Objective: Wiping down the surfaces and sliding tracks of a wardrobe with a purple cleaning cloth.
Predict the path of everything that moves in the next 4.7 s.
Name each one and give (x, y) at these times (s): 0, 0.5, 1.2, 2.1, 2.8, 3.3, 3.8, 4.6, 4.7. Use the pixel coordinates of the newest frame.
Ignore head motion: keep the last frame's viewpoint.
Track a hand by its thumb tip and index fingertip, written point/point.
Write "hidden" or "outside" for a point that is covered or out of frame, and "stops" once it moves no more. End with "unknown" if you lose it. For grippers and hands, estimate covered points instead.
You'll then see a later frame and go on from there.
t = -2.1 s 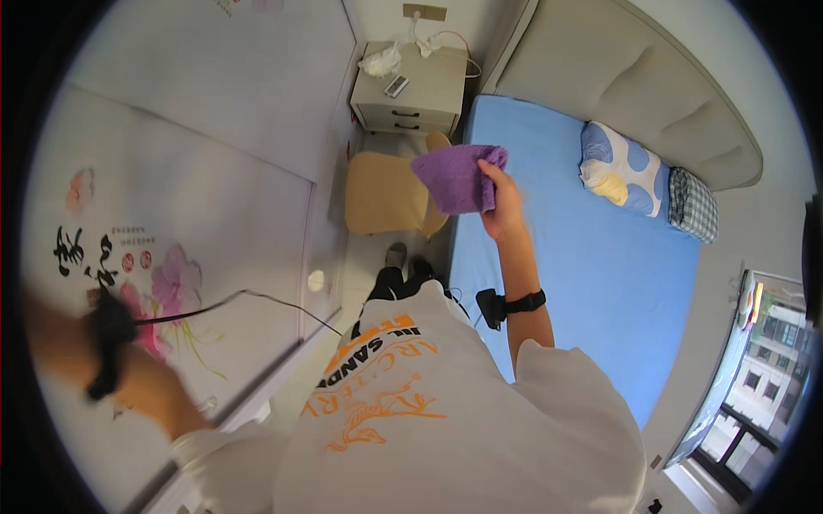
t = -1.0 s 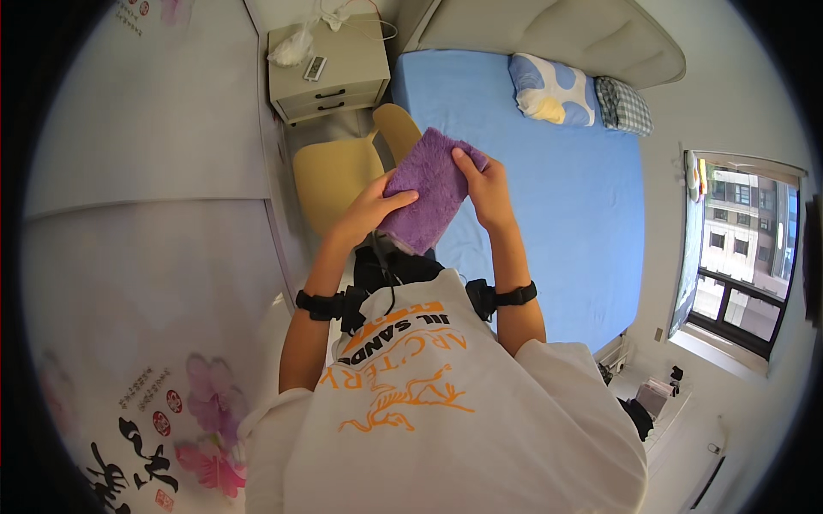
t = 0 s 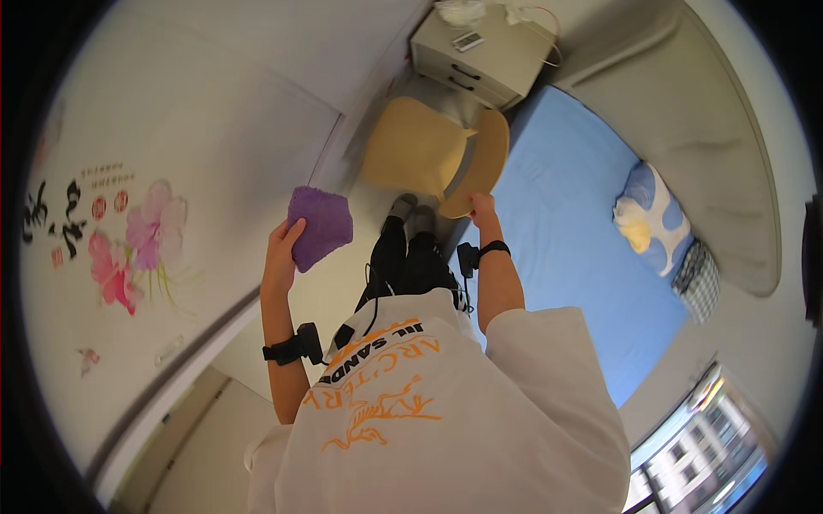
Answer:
purple cleaning cloth: (320, 225) (307, 266) (298, 344) (326, 395) (313, 425) (265, 407) (257, 410) stops
yellow chair: (431, 152) (413, 159) (366, 250) (336, 326) (301, 367) (252, 375) (235, 369) (236, 341) (236, 338)
left hand: (302, 214)/(312, 211) (289, 267)/(298, 261) (288, 345)/(293, 336) (321, 400)/(324, 392) (307, 428)/(309, 421) (262, 411)/(263, 404) stops
right hand: (469, 185)/(470, 184) (456, 189)/(456, 181) (443, 264)/(439, 254) (374, 313)/(374, 303) (314, 358)/(313, 351) (261, 368)/(262, 362) (228, 354)/(230, 350) (208, 318)/(210, 314) (205, 315)/(207, 310)

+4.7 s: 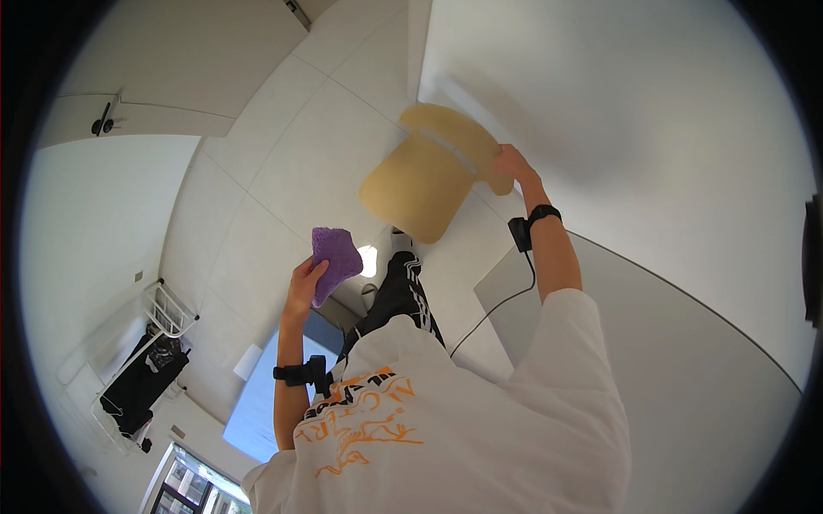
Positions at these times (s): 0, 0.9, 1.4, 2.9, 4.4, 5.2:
purple cleaning cloth: (336, 260) (355, 237) (384, 238) (486, 507) hidden outside
yellow chair: (427, 177) (445, 164) (426, 184) stops
left hand: (325, 259)/(331, 255) (338, 243)/(346, 232) (364, 234)/(376, 219) (474, 512)/(503, 511) (601, 513)/outside outside
right hand: (494, 161)/(492, 154) (494, 150)/(500, 130) (421, 219)/(419, 198) (480, 513)/(499, 503) unknown

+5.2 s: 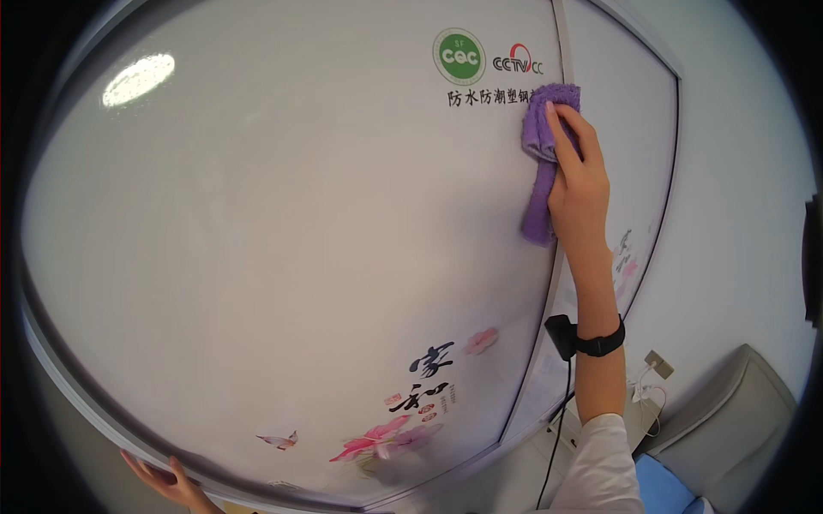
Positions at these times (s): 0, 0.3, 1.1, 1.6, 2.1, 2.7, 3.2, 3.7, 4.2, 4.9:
purple cleaning cloth: (548, 135) (511, 170) (132, 394) (505, 270) (423, 342) (198, 444) (259, 421) (538, 301) (302, 424) (334, 440)
left hand: (164, 453)/(127, 446) (165, 452)/(126, 448) (195, 457)/(138, 453) (172, 456)/(133, 452) (177, 455)/(134, 449) (181, 471)/(150, 449) (187, 459)/(143, 450) (201, 464)/(171, 453) (205, 464)/(177, 452) (206, 472)/(176, 464)
right hand: (564, 151)/(548, 106) (524, 201)/(503, 158) (149, 430)/(132, 409) (509, 300)/(495, 263) (415, 355)/(439, 315) (204, 468)/(190, 444) (278, 439)/(265, 425) (533, 314)/(539, 297) (297, 451)/(295, 432) (339, 455)/(330, 442)

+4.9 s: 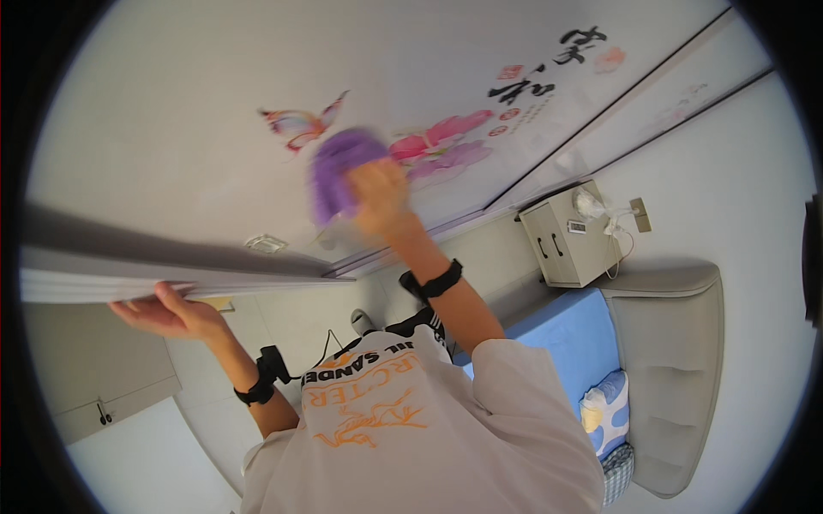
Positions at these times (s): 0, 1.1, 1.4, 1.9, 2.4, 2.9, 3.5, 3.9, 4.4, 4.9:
purple cleaning cloth: (345, 170) (238, 241) (262, 255) (439, 172) (578, 135) (357, 225) (284, 262) (426, 202) (532, 164) (543, 160)
left hand: (156, 278)/(116, 289) (177, 262)/(120, 281) (173, 261)/(118, 282) (174, 319)/(154, 323) (330, 286)/(329, 262) (304, 304)/(300, 277) (320, 274)/(303, 261) (437, 227)/(425, 211) (537, 191)/(532, 177) (437, 243)/(449, 225)
right hand: (347, 194)/(341, 172) (251, 259)/(236, 250) (269, 270)/(257, 260) (425, 180)/(432, 169) (565, 141)/(587, 129) (367, 234)/(366, 212) (304, 275)/(291, 259) (430, 217)/(430, 198) (520, 175)/(534, 160) (529, 170)/(547, 154)

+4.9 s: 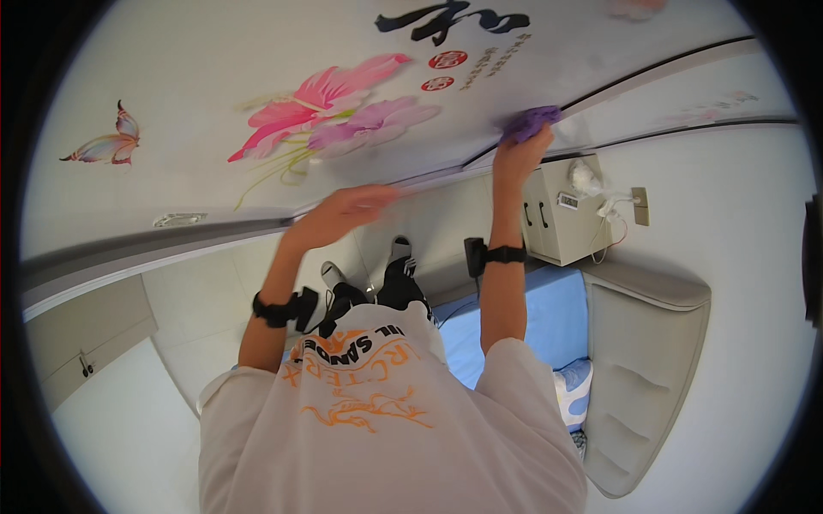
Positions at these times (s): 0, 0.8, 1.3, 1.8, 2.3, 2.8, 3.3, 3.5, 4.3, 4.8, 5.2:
purple cleaning cloth: (531, 123) (234, 225) (359, 179) (484, 147) (326, 198) (263, 225) (470, 162) (454, 163) (312, 210) (468, 161) (354, 198)
left hand: (377, 214)/(395, 192) (241, 276)/(237, 249) (358, 201)/(361, 182) (468, 180)/(473, 160) (292, 229)/(298, 217) (271, 247)/(270, 229) (326, 215)/(328, 199) (311, 220)/(313, 205) (280, 253)/(283, 238) (325, 237)/(329, 226) (298, 253)/(302, 240)
right hand: (512, 133)/(537, 117) (248, 233)/(234, 221) (360, 188)/(362, 169) (474, 158)/(492, 142) (327, 205)/(329, 189) (278, 229)/(270, 214) (465, 158)/(483, 149) (445, 164)/(466, 152) (315, 215)/(313, 212) (453, 157)/(463, 160) (340, 203)/(346, 192)

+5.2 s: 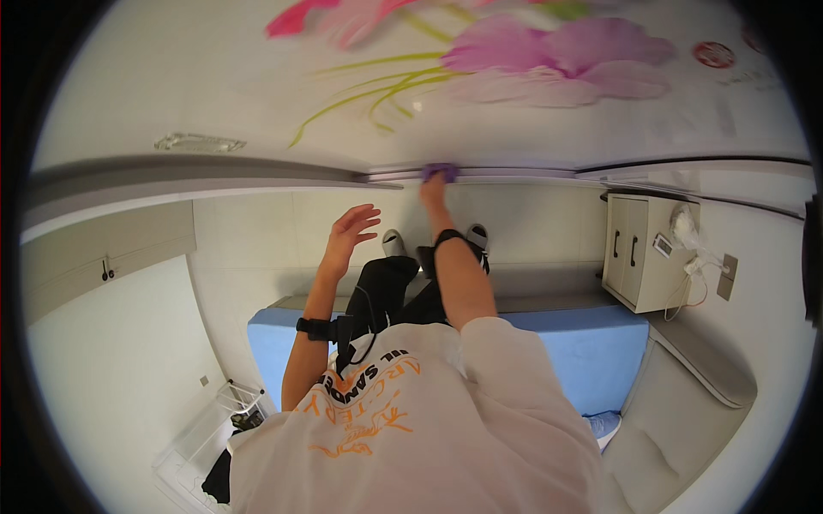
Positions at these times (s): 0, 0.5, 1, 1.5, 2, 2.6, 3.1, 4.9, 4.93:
purple cleaning cloth: (440, 172) (384, 179) (551, 172) (522, 174) (525, 172) (448, 184) (269, 39) hidden hidden
left hand: (363, 219)/(370, 205) (351, 240)/(357, 227) (389, 235)/(397, 225) (384, 232)/(390, 222) (400, 231)/(406, 225) (401, 230)/(406, 220) (222, 250)/(229, 218) unknown
right hand: (422, 173)/(431, 163) (389, 189)/(390, 173) (550, 171)/(561, 163) (516, 176)/(522, 177) (515, 167)/(524, 171) (453, 189)/(460, 181) (239, 166)/(207, 59) unknown

